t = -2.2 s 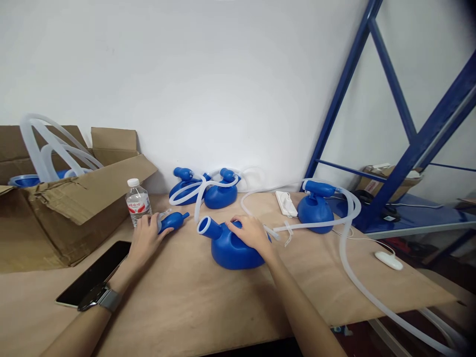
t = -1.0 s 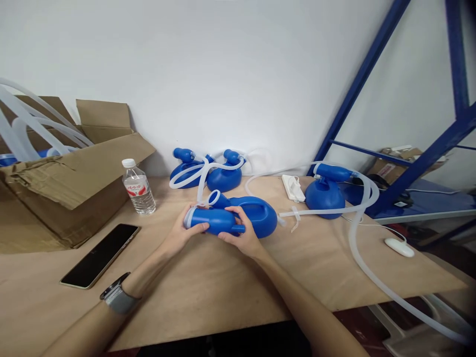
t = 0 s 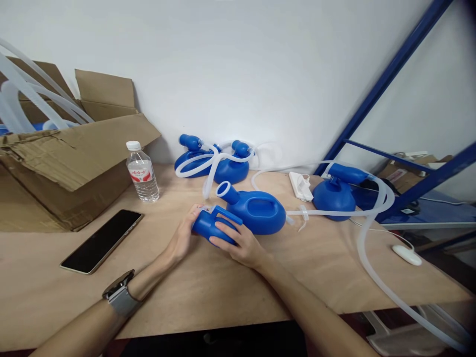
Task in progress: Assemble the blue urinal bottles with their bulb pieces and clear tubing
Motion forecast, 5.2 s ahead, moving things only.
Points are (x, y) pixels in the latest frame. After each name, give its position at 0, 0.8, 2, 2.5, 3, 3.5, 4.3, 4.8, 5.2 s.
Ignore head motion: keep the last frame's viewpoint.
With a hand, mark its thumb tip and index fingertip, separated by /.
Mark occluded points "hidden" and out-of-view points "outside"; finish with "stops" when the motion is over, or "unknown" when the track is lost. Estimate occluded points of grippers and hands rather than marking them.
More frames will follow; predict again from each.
blue bulb piece: (214, 225) (216, 228) (220, 231) (219, 226) (213, 218) (213, 219) (199, 208) (201, 213) (203, 217)
clear tube with cap: (391, 197) (391, 197) (391, 197) (391, 197) (391, 197) (394, 206) (394, 205) (385, 202) (382, 202)
left hand: (197, 205)/(209, 210) (215, 229)/(213, 220) (219, 230)/(218, 230) (212, 222)/(208, 216) (209, 206)/(205, 209) (209, 208)/(205, 210) (187, 197)/(185, 200) (195, 205)/(185, 203) (197, 210)/(187, 204)
right hand: (223, 240)/(209, 241) (220, 234)/(218, 218) (229, 238)/(227, 238) (237, 218)/(235, 215) (303, 215)/(305, 205) (288, 223)/(280, 215) (231, 216)/(228, 206) (231, 225)/(231, 221) (233, 223)/(234, 226)

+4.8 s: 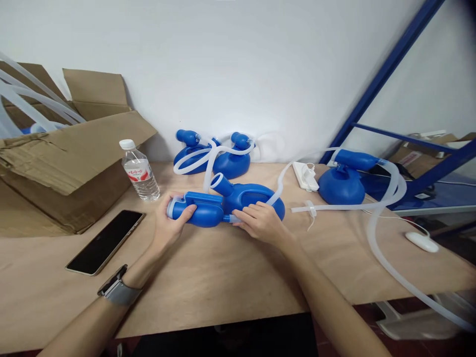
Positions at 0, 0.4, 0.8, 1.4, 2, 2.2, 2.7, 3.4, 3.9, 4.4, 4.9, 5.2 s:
blue bulb piece: (201, 210) (203, 214) (200, 211) (202, 211) (201, 216) (202, 219) (198, 219) (201, 222) (202, 225) (205, 220) (197, 211) (197, 211)
clear tube with cap: hidden hidden hidden (370, 201) (423, 214) (421, 216) (403, 210) (365, 199) (354, 200) (377, 208) hidden hidden
left hand: (194, 203)/(184, 201) (196, 207)/(186, 202) (193, 202)/(184, 204) (196, 208)/(185, 202) (184, 193)/(191, 200) (187, 196)/(187, 203) (186, 196)/(190, 205) (191, 205)/(190, 207) (194, 205)/(197, 207) (197, 206)/(199, 208) (186, 201)/(189, 200) (187, 201)/(192, 200)
right hand: (233, 220)/(233, 217) (235, 219)/(236, 221) (232, 219)/(233, 216) (232, 216)/(244, 211) (234, 216)/(240, 214) (231, 224)/(239, 223) (228, 223)/(233, 222) (226, 225)/(225, 218) (225, 228)/(222, 220) (224, 227)/(223, 213) (239, 207)/(235, 210) (241, 205)/(234, 195)

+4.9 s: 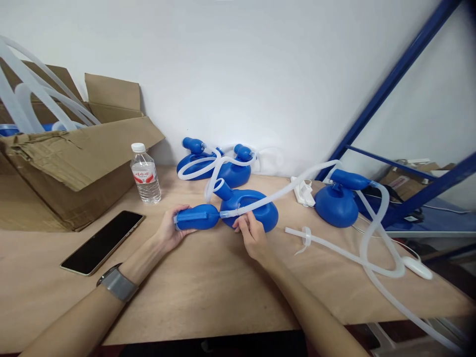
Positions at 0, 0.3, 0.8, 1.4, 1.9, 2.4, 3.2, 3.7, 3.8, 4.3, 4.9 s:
blue bulb piece: (198, 217) (198, 217) (201, 220) (203, 221) (205, 220) (189, 207) (179, 201) (192, 202) (195, 212) (190, 212) hidden
clear tube with cap: (373, 215) (374, 215) (373, 215) (375, 216) (376, 219) (377, 215) (344, 163) (342, 157) (305, 181) (310, 178) (333, 167)
left hand: (189, 206)/(192, 206) (189, 206)/(194, 206) (191, 208)/(193, 209) (193, 209)/(195, 210) (193, 208)/(195, 209) (178, 201)/(178, 201) (164, 193)/(165, 195) (183, 201)/(181, 200) (193, 207)/(190, 206) (180, 201)/(186, 199) (214, 222)/(233, 175)
right hand: (240, 216)/(235, 219) (242, 214)/(236, 204) (235, 218)/(230, 221) (232, 220)/(226, 224) (230, 219)/(224, 221) (244, 223)/(242, 218) (291, 214)/(291, 198) (221, 187)/(203, 180) (203, 188)/(184, 186) (201, 201)/(185, 205) (215, 236)/(206, 237)

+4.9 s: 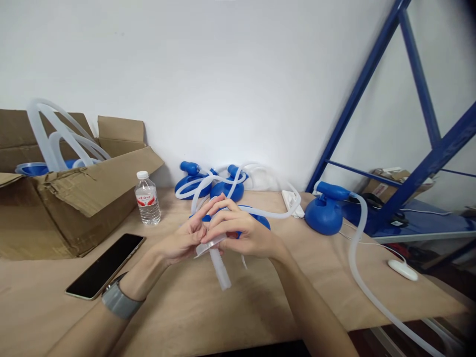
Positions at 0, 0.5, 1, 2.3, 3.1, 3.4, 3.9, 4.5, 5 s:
blue urinal bottle: (251, 220) (251, 220) (240, 226) (252, 235) (260, 245) (260, 242) (258, 242) (263, 241) (264, 242)
blue bulb piece: hidden hidden (204, 229) (204, 229) (204, 229) (204, 229) (204, 229) (211, 226) (224, 179)
clear tube with cap: (289, 185) (279, 179) (231, 163) (281, 190) (288, 189) (288, 187) (285, 186) (288, 186) (283, 165)
left hand: (206, 232)/(222, 195) (238, 227)/(246, 205) (180, 174)/(172, 164) (235, 220)/(232, 204) (241, 210)/(236, 211) (239, 212)/(236, 211) (237, 210)/(236, 210) (206, 235)/(204, 218) (213, 197)/(209, 178)
right hand: (208, 245)/(201, 246) (249, 223)/(246, 210) (252, 217)/(251, 208) (265, 223)/(261, 218) (250, 217)/(250, 220) (241, 220)/(242, 218) (241, 216)/(243, 218) (251, 217)/(248, 209) (267, 224)/(264, 223)

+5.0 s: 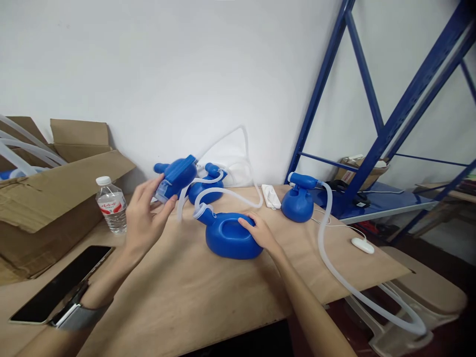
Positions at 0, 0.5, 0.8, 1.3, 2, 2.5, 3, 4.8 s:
blue urinal bottle: (234, 235) (240, 237) (237, 238) (242, 212) (235, 189) (231, 190) stops
blue bulb piece: (178, 177) (222, 218) (224, 204) (239, 187) (235, 170) stops
clear tube with cap: (248, 159) (268, 178) (260, 166) (271, 174) (254, 158) (267, 162) stops
blue urinal bottle: (297, 204) (297, 204) (297, 204) (297, 204) (297, 204) (293, 203) (307, 234) hidden
blue bulb piece: (303, 180) (303, 180) (303, 180) (303, 180) (303, 180) (301, 180) (316, 201) hidden
clear tube with cap: (347, 287) (347, 287) (347, 287) (347, 287) (347, 287) (320, 208) (387, 294) hidden
left hand: (174, 196)/(167, 177) (211, 241)/(227, 237) (226, 223)/(239, 217) (209, 246)/(223, 233) (210, 243)/(216, 237) stops
right hand: (239, 217)/(238, 217) (246, 217)/(242, 214) (239, 223)/(239, 219) (251, 203)/(254, 198) (226, 198)/(224, 194) (287, 198)/(294, 193) (308, 227)/(310, 227) unknown

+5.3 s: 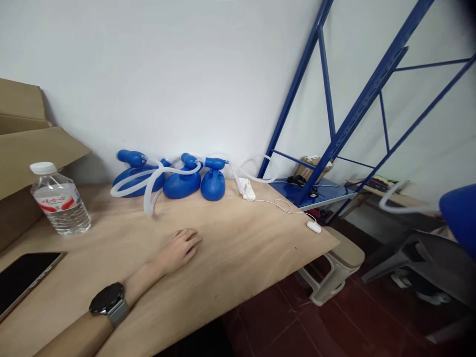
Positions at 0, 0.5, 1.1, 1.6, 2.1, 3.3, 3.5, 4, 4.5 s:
blue urinal bottle: hidden (312, 228) (210, 214) (208, 221) (204, 227) (200, 232) (203, 229) stops
blue bulb piece: hidden (395, 210) (260, 209) stops
clear tube with cap: hidden (325, 295) (215, 279) (212, 275) (218, 265) (214, 273) (215, 266) (212, 262) (217, 264)
left hand: (195, 243)/(202, 238) (192, 242)/(198, 228) (192, 240)/(195, 225) (182, 204)/(191, 190) (184, 209)/(179, 207) (178, 206)/(171, 213) (179, 192)/(174, 201) (151, 190)/(147, 202) (167, 225)/(154, 222)

